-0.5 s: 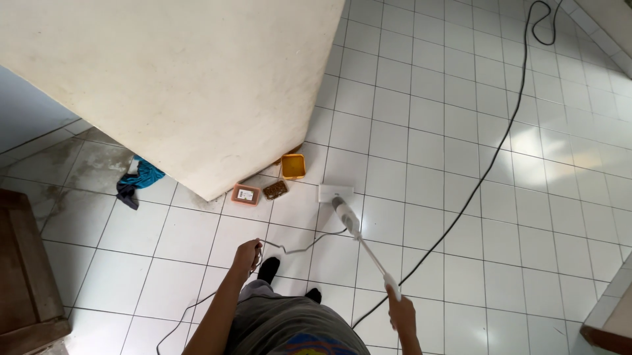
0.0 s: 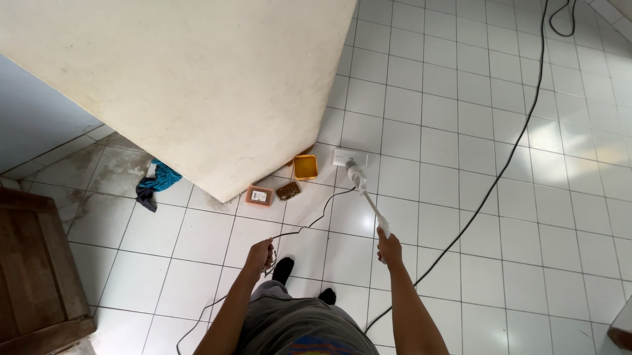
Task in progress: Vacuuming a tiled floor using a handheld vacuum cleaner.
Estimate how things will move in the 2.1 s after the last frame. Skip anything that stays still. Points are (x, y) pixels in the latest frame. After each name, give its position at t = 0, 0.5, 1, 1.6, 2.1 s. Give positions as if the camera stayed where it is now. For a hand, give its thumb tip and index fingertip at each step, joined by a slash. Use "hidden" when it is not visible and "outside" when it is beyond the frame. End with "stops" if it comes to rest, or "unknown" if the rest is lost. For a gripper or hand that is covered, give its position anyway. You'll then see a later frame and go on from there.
white stick vacuum cleaner: (358, 181) (346, 189) (344, 244) (326, 307) (322, 305)
thin vacuum power cord: (273, 248) (264, 242) (269, 238) (260, 258) (255, 263)
left hand: (271, 239)/(270, 249) (262, 235)/(264, 247) (266, 225)/(269, 234) (264, 238)/(264, 248) (259, 249)/(253, 259)
right hand: (379, 227)/(378, 242) (376, 258)/(378, 269) (378, 334)/(385, 340) outside outside

